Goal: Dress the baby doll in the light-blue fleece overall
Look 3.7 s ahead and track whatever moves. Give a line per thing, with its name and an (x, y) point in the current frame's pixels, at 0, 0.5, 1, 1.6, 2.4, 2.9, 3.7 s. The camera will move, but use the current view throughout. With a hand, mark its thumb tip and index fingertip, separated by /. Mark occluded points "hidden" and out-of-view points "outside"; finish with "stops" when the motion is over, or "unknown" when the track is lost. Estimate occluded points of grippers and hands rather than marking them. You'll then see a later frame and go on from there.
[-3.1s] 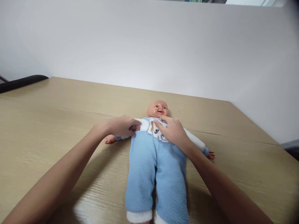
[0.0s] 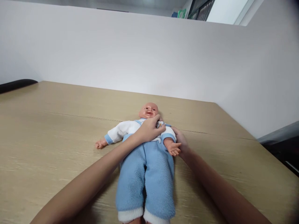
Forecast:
left hand: (165, 126)/(160, 126) (163, 124)/(158, 125) (161, 125)/(162, 122) (162, 125)/(162, 123) (174, 138)/(170, 138) (176, 143)/(171, 140) (175, 148)/(179, 133)

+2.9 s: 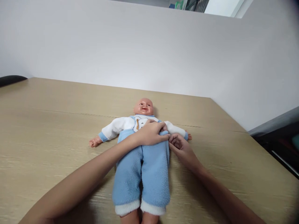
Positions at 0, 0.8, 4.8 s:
left hand: (170, 136)/(165, 134) (169, 141)/(173, 127) unknown
right hand: (167, 141)/(170, 142) (176, 143)/(178, 132) (130, 140)/(131, 138)

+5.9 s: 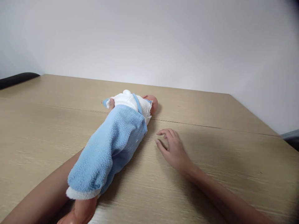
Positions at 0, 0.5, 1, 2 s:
right hand: (158, 140)/(158, 136) (185, 147)/(192, 153) (185, 148)/(198, 159) (208, 134)/(192, 131)

